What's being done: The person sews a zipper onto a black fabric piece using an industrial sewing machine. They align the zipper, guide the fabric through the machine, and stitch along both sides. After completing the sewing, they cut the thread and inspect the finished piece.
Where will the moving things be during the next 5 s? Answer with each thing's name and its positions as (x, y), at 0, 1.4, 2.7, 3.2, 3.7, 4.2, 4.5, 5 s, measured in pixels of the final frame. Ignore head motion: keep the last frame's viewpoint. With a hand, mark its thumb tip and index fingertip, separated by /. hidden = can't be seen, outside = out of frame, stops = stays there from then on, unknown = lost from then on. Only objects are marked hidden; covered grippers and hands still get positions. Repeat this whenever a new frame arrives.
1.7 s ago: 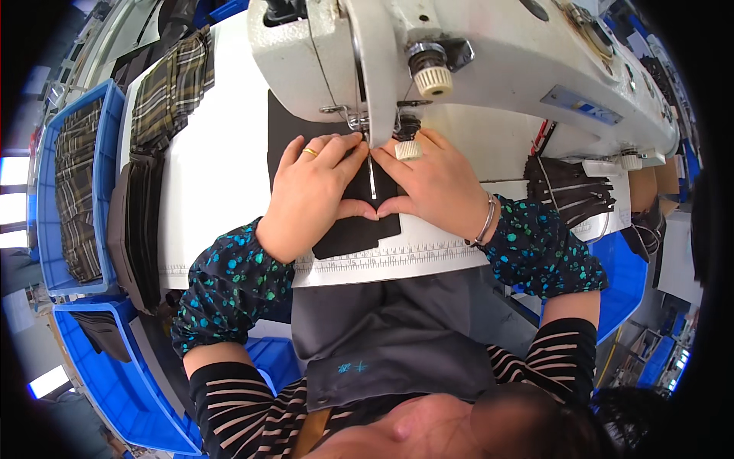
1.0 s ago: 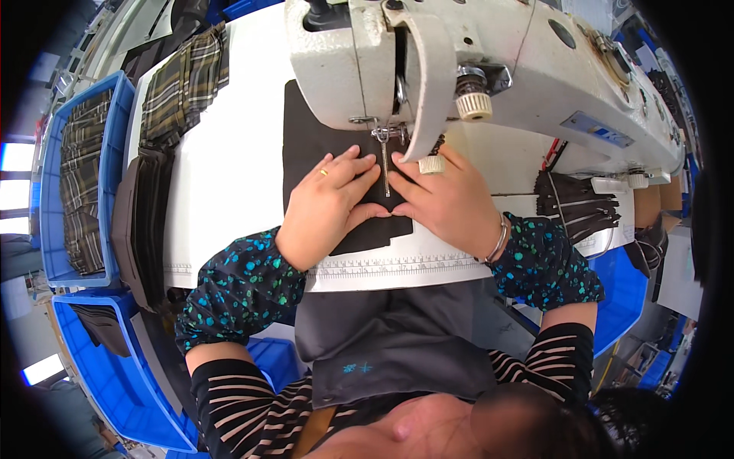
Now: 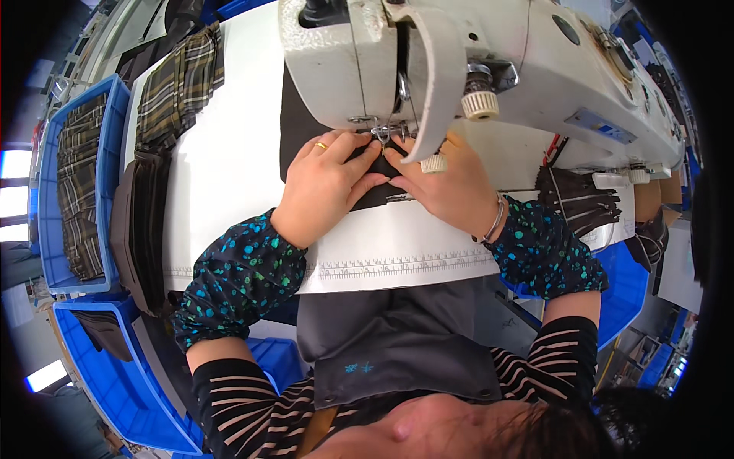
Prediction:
black fabric piece with zipper: (342, 133) (328, 129) (326, 114) (325, 129) (323, 130) (333, 132) (445, 144) (452, 151)
left hand: (378, 183)/(374, 150) (382, 185)/(377, 153) (384, 179)/(378, 147) (381, 178)/(377, 146) (379, 173)/(375, 144) (414, 181)/(403, 147) (398, 197)/(387, 159) (401, 184)/(399, 154)
right hand: (400, 186)/(405, 175) (401, 177)/(403, 159) unknown

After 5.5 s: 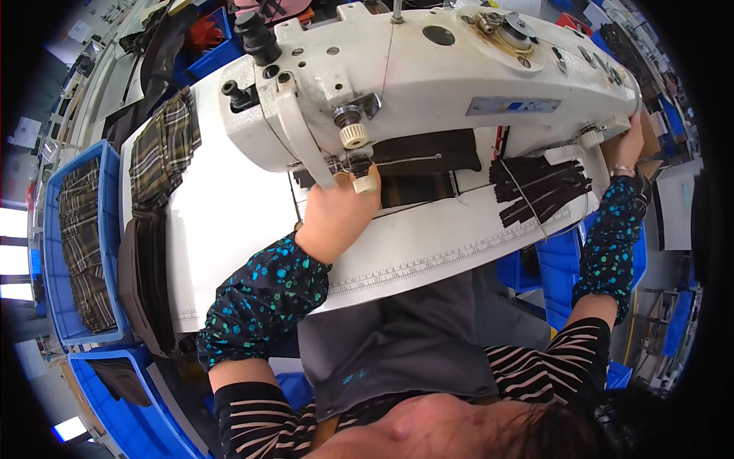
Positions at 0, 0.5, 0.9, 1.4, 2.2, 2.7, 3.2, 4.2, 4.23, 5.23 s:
black fabric piece with zipper: (399, 169) (405, 165) (402, 154) (413, 163) (392, 162) (374, 158) (370, 164) stops
left hand: (355, 183)/(365, 164) (362, 179)/(366, 173) (372, 186)/(365, 178) (357, 195)/(365, 167) (337, 218)/(340, 209) (310, 206)/(307, 177) (308, 190)/(307, 185) (340, 202)/(340, 182) (340, 202)/(341, 181) (341, 204)/(348, 182)
right hand: (637, 111)/(630, 106) (379, 250)/(365, 213) (383, 218)/(383, 181) (392, 226)/(390, 194) (380, 190)/(376, 170) (375, 179)/(387, 172) (381, 182)/(372, 173) (616, 77)/(619, 68) (628, 66)/(631, 62) (652, 108)/(644, 103)

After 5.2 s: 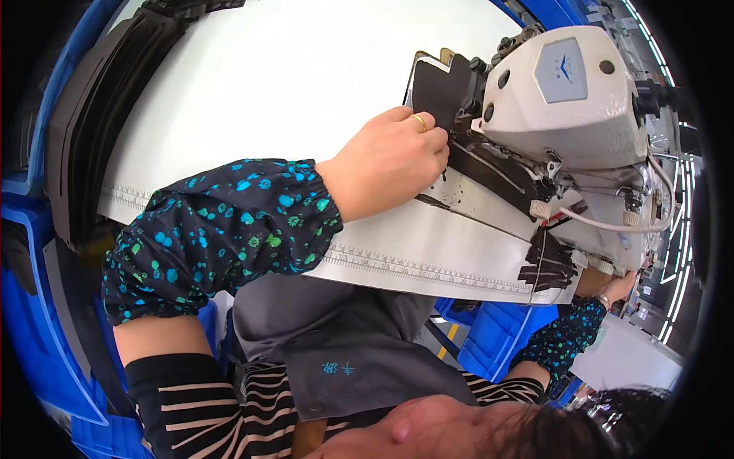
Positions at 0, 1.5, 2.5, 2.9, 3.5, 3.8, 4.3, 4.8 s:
black fabric piece with zipper: (473, 155) (480, 159) (486, 161) (492, 162) (492, 161) (483, 155) (435, 222) (438, 224)
left hand: (418, 163)/(438, 149) (400, 148)/(426, 138) (392, 144)/(425, 135) (393, 140)/(423, 132) (396, 141)/(425, 135) (394, 141)/(424, 132) (401, 169)/(421, 139) (400, 197)/(422, 149)
right hand: (637, 272)/(633, 263) (451, 168)/(454, 153) (449, 160)/(449, 143) (452, 161)/(452, 149) (451, 162)/(451, 149) (466, 173)/(469, 155) (414, 206)/(440, 165) (416, 214)/(438, 158)

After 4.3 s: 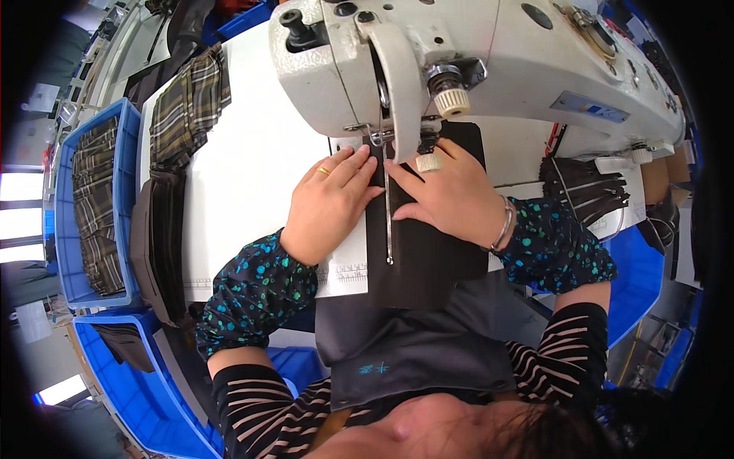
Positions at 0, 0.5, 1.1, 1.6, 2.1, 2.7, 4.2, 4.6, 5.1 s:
black fabric piece with zipper: (424, 218) (429, 218) (430, 217) (431, 214) (434, 198) (432, 193) (445, 193) (436, 201) (433, 201)
left hand: (374, 190)/(372, 158) (386, 212)/(379, 165) (388, 207)/(381, 160) (389, 206)/(380, 161) (358, 229)/(357, 208) (385, 263)/(395, 249) (400, 271)/(395, 270) (387, 286)/(383, 284) (368, 278)/(371, 260)
right hand: (399, 214)/(398, 169) (408, 219)/(396, 164) (407, 213)/(412, 172) (413, 206)/(418, 166) (414, 281)/(402, 250) (435, 256)/(415, 236) (469, 209)/(457, 182) (507, 207)/(501, 190) (420, 288)/(404, 261)

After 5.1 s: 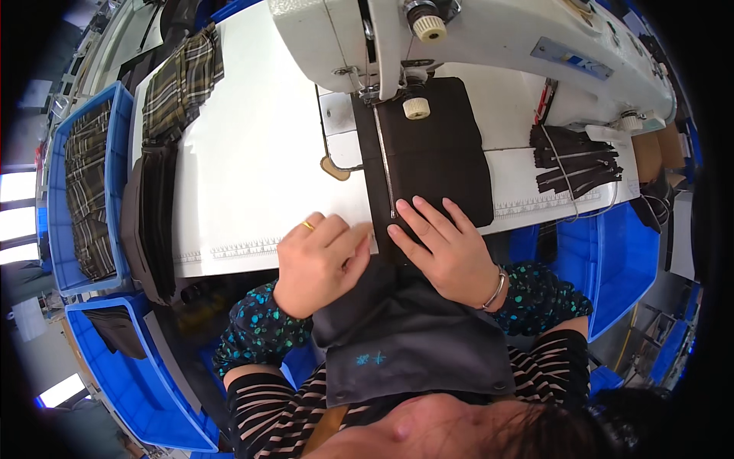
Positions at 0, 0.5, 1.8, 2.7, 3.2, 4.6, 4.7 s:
black fabric piece with zipper: (427, 166) (425, 161) (419, 136) (412, 123) (411, 124) (402, 115) (402, 115)
left hand: (362, 245)/(365, 225) (385, 228)/(379, 167) (380, 188)/(377, 153) (381, 153)/(372, 126) (383, 153)/(373, 124) (379, 146)/(371, 120) (378, 146)/(370, 120)
right hand: (416, 255)/(398, 227) (410, 234)/(402, 188) (407, 207)/(397, 164) (404, 161)/(396, 128) (404, 158)/(396, 124) (398, 137)/(391, 120) (397, 136)/(391, 120)

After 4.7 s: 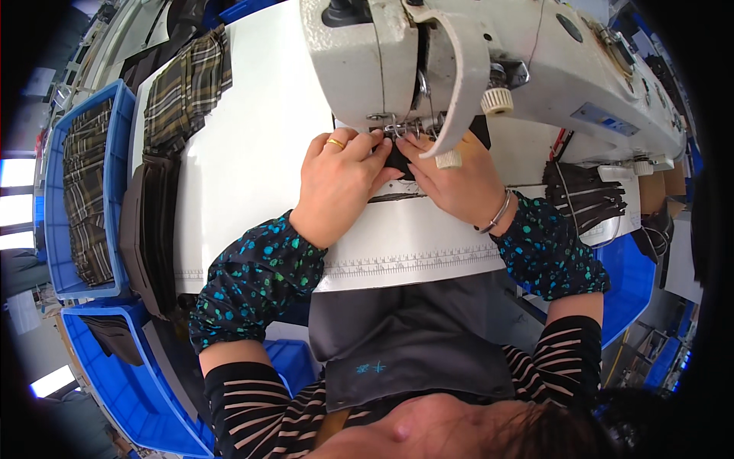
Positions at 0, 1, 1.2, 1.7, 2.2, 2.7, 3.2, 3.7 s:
black fabric piece with zipper: (419, 143) (447, 176) (445, 178) (443, 175) (443, 174) (448, 176) stops
left hand: (392, 174)/(385, 146) (395, 186)/(383, 151) (398, 188)/(387, 154) (394, 185)/(385, 149) (393, 182)/(382, 148) (393, 180)/(383, 145) (383, 180)/(379, 143) (385, 179)/(368, 150)
right hand: (412, 165)/(407, 148) (418, 219)/(417, 190) (421, 173)/(417, 158) (415, 170)/(416, 160) (415, 165)/(416, 154) (444, 116)/(458, 106) (450, 118)/(450, 102) (448, 107)/(449, 81)

